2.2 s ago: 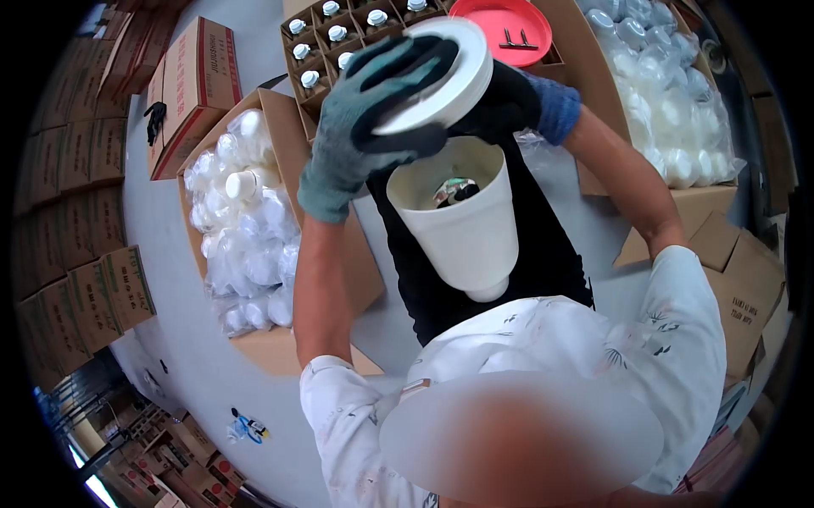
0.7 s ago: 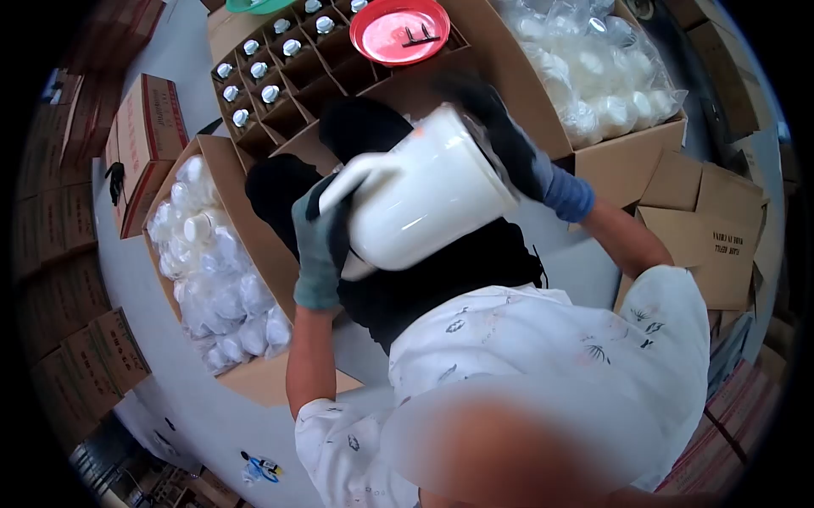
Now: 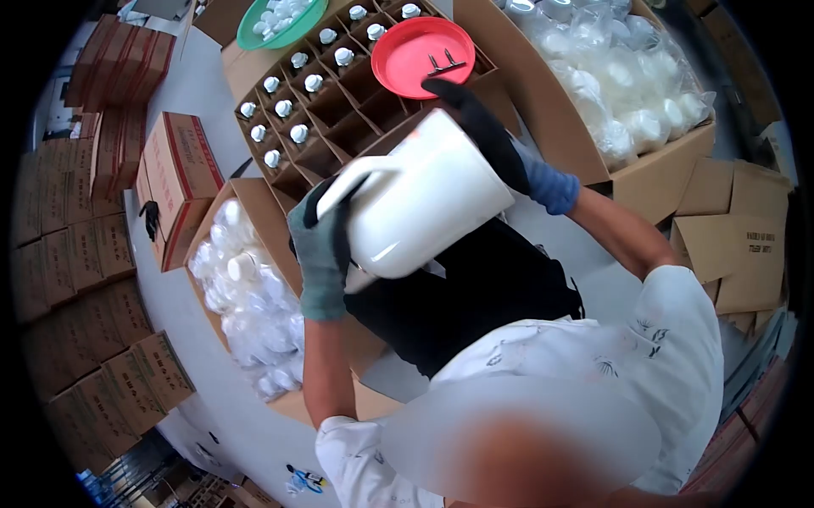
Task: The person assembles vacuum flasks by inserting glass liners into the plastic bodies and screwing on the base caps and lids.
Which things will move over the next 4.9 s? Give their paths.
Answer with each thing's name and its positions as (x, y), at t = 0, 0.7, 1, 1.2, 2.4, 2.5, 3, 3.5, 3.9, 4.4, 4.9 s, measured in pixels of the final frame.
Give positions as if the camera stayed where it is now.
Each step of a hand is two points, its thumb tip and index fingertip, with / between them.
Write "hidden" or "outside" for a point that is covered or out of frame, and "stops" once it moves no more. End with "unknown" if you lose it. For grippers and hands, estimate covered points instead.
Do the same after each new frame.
white vacuum flask body: (417, 201) (373, 225) (390, 242) (409, 252) (448, 313) (436, 278) (353, 241) (434, 302) (442, 297) stops
white round base cap: (476, 157) (362, 159) (389, 183) (415, 192) (501, 300) (498, 248) (416, 238) hidden hidden hidden hidden
dark metal pronged key: (445, 67) (420, 54) (366, 139) (415, 181) (546, 377) (510, 256) (461, 115) (440, 71) stops
clear plastic bag: hidden (481, 164) (481, 164) (481, 164) (481, 164) (481, 164) (481, 164) (481, 164) (342, 124) (327, 187) (376, 227)
left hand: (354, 201)/(360, 180) (321, 232)/(334, 219) (330, 228)/(342, 215) (339, 237)/(350, 221) (385, 282)/(384, 256) (359, 281)/(355, 257) (307, 280)/(307, 262) (365, 309)/(343, 274) (292, 165)/(298, 148) (310, 237)/(293, 225) (391, 325)/(369, 294)
right hand: (461, 124)/(432, 109) (417, 64)/(410, 55) (390, 113)/(356, 96) (432, 182)/(386, 162) (510, 367)/(484, 367) (499, 297)/(470, 282) (421, 139)/(421, 149) (466, 128)/(468, 111) (324, 139)/(314, 138) (366, 158)/(368, 145) (486, 272)/(475, 256)

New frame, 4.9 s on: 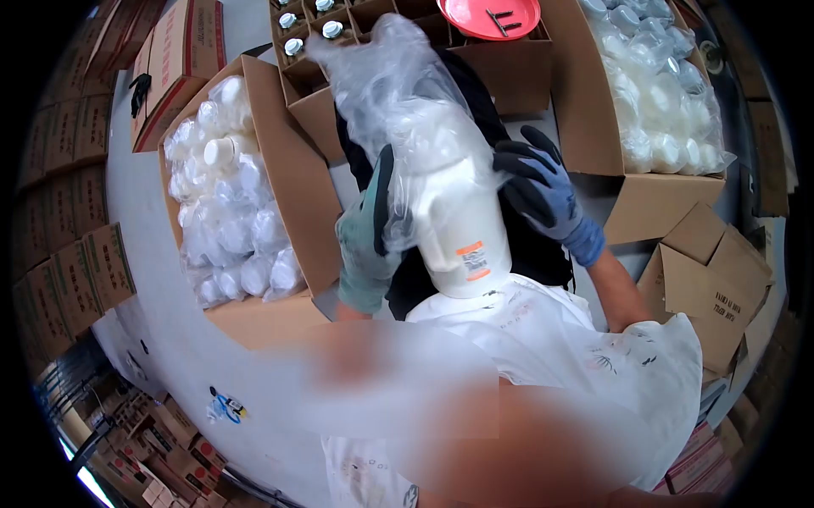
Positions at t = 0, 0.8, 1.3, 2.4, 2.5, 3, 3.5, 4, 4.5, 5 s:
white vacuum flask body: (455, 222) (400, 238) (205, 169) (239, 133) stops
clear plastic bag: (401, 121) (376, 223) (203, 175) (239, 133) stops
white vacuum flask body: (229, 151) (229, 151) hidden (216, 151) (197, 148) (323, 46) (361, 199) (348, 190) (375, 194) (380, 183)
white cup lid: (218, 152) (218, 152) hidden (205, 154) (182, 144) (353, 119) hidden hidden hidden hidden
left hand: (403, 215)/(386, 173) (349, 272)/(352, 255) (223, 189)/(231, 177) (232, 145)/(234, 153) (210, 146)/(215, 157) (295, 143)/(263, 120) (238, 157)/(202, 154) (272, 200)/(256, 200) (297, 211)/(314, 182) (290, 193)/(293, 158)
right hand: (511, 196)/(510, 173) (487, 279)/(478, 260) (239, 138)/(229, 121) (246, 144)/(243, 143) (244, 143)/(240, 141) outside (400, 186)/(366, 142) (385, 172)/(354, 126) (413, 128)/(392, 108) (431, 129)/(399, 97)

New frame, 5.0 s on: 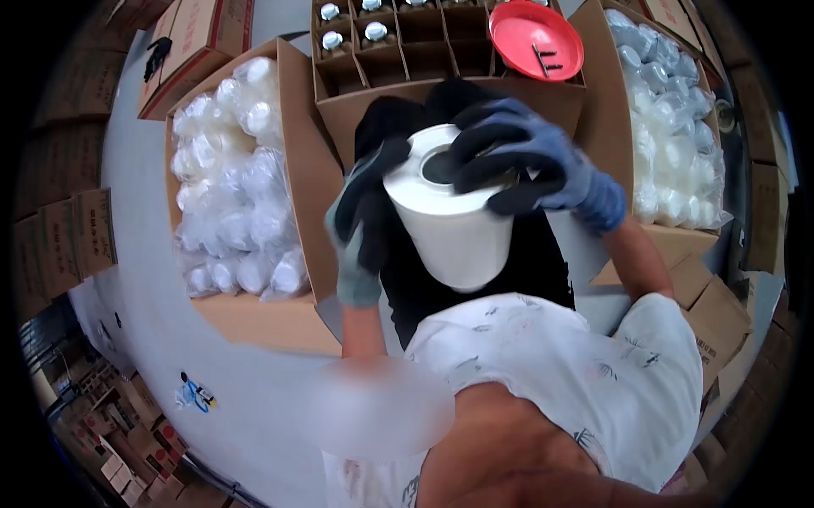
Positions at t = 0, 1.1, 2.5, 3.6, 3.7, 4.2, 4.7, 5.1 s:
white vacuum flask body: (458, 222) (409, 155) (467, 192) (385, 246) (387, 231) (365, 238) (372, 220) (388, 227)
white round base cap: (445, 168) (338, 50) (465, 42) stops
silver glass liner: (375, 33) (375, 33) (362, 93) (392, 193) (395, 173) (384, 198) (404, 188) (425, 177)
white cup lid: hidden hidden hidden (500, 270) (500, 270) (500, 270) (504, 256) (489, 218)
left hand: (351, 210)/(356, 172) (329, 42)/(337, 24) (290, 71)/(309, 51) (363, 247)/(340, 218) (368, 246)/(347, 219) (375, 246)/(359, 225) (368, 238)/(355, 223) (359, 211)/(347, 196)
right hand: (508, 177)/(487, 138) (365, 55)/(339, 10) (492, 130)/(476, 57) (457, 275)/(415, 177) (446, 255)/(418, 153) (411, 268)/(408, 171) (512, 281)/(510, 207) (509, 228)/(502, 170)

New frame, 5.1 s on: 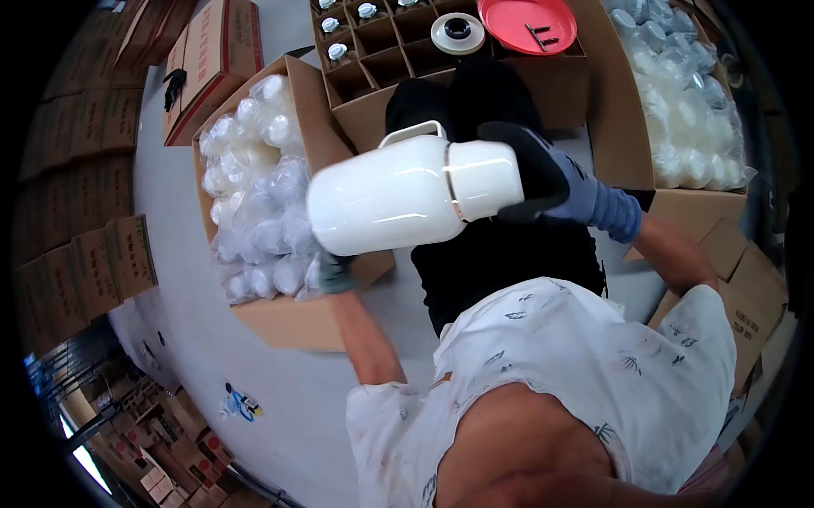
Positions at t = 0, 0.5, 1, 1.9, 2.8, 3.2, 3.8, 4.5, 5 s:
dark metal pronged key: (537, 38) (537, 38) (537, 38) (537, 38) (537, 38) (537, 38) (537, 38) (531, 30) (404, 51)
white vacuum flask body: (388, 197) (457, 154) (468, 157) (490, 206) (534, 233) (498, 253) (538, 151) (362, 179) (362, 185)
white round base cap: (457, 32) (452, 32) outside (464, 152) (588, 213) (554, 255) (610, 149) (379, 130) (373, 133)
silver glass liner: (431, 149) (451, 126) (459, 128) hidden hidden hidden hidden hidden hidden
white cup lid: (485, 178) (495, 202) (506, 230) (517, 262) (473, 258) (449, 227) (404, 171) hidden hidden
left hand: (370, 194)/(360, 183) (454, 148)/(440, 133) (414, 14)/outside (462, 185)/(450, 138) (483, 202)/(485, 197) (470, 201)/(479, 194) (504, 162)/(517, 134) (299, 157)/(312, 147) (307, 154)/(323, 143)
right hand: (510, 188)/(495, 134) (454, 44)/(434, 23) outside (445, 133)/(423, 126) (573, 174)/(552, 151) (536, 259)/(502, 193) (588, 97)/(555, 94) (529, 29)/(534, 19) (442, 44)/(407, 18)

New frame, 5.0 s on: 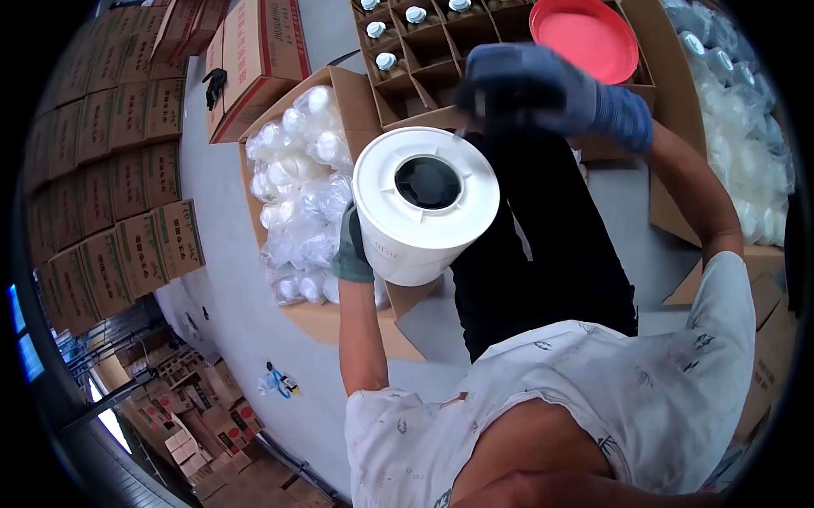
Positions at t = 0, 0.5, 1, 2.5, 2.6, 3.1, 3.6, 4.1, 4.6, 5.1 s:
dark metal pronged key: (462, 128) (506, 269) hidden (600, 56) stops
white vacuum flask body: (413, 229) (419, 243) (434, 237) (546, 271) (546, 271) (546, 271) (546, 271) (546, 271) (531, 277) (280, 213)
white round base cap: (426, 184) (457, 240) (465, 227) hidden hidden hidden hidden hidden hidden hidden
white cup lid: hidden hidden hidden (522, 200) (522, 200) (522, 200) (522, 200) (511, 209) (500, 218) (260, 270)
clear plastic bag: hidden hidden hidden (279, 177) (277, 177) (282, 154) (361, 72) (501, 206) (514, 285) (268, 225)
left hand: (357, 207)/(373, 193) (393, 193)/(415, 185) (404, 210)/(422, 200) (290, 178)/(290, 186) (284, 174)/(287, 176) (214, 152)/(236, 111) (371, 92)/(372, 79) (439, 290)/(462, 274) (476, 314)/(460, 290) (301, 259)/(308, 240)
right hand: (506, 121)/(465, 92) (508, 296)/(471, 303) (511, 255)/(481, 261) (565, 81)/(559, 70) (547, 77)/(539, 64) (288, 65)/(295, 79) (391, 87)/(343, 32) (588, 200)/(582, 174) (597, 345)/(588, 334) (320, 181)/(305, 174)

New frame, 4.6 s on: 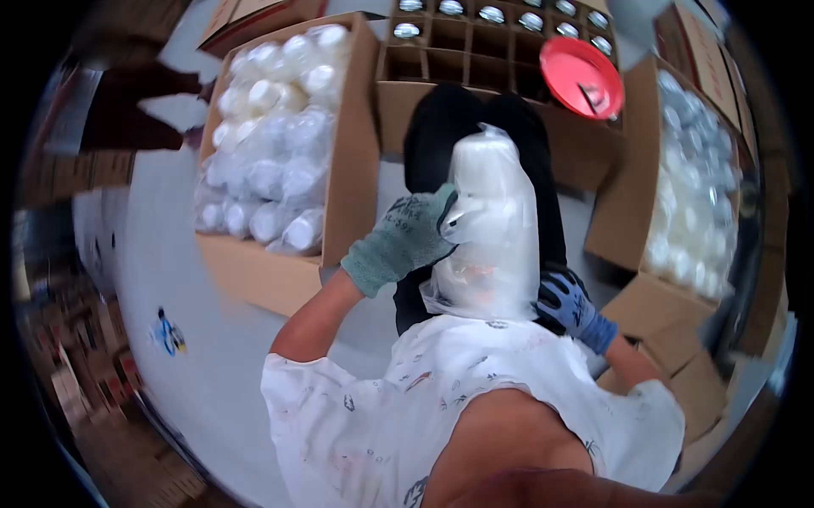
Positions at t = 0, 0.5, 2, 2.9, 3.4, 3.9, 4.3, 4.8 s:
white vacuum flask body: (490, 235) (261, 108) (288, 87) stops
white cup lid: (485, 163) (212, 155) hidden hidden hidden hidden hidden hidden
clear plastic bag: (486, 222) (256, 106) (287, 86) stops
white vacuum flask body: (273, 97) hidden (263, 96) (497, 184) (513, 192) (492, 181) (482, 195) (469, 212)
white round base cap: hidden hidden hidden (528, 119) (515, 144) (494, 134) (483, 122) (461, 25)
left hand: (454, 229)/(442, 201) (258, 159)/(274, 142) (283, 106)/(278, 101) (436, 133)/(434, 107) (424, 133)/(451, 122) (397, 134)/(414, 116) (445, 148)/(443, 91) (469, 69)/(470, 27)
right hand: (542, 318)/(536, 303) (322, 83)/(311, 73) (308, 108)/(299, 101) (569, 148)/(546, 123) (577, 159)/(562, 132) (570, 134)/(561, 112) (540, 124)/(533, 83) (484, 30)/(471, 23)

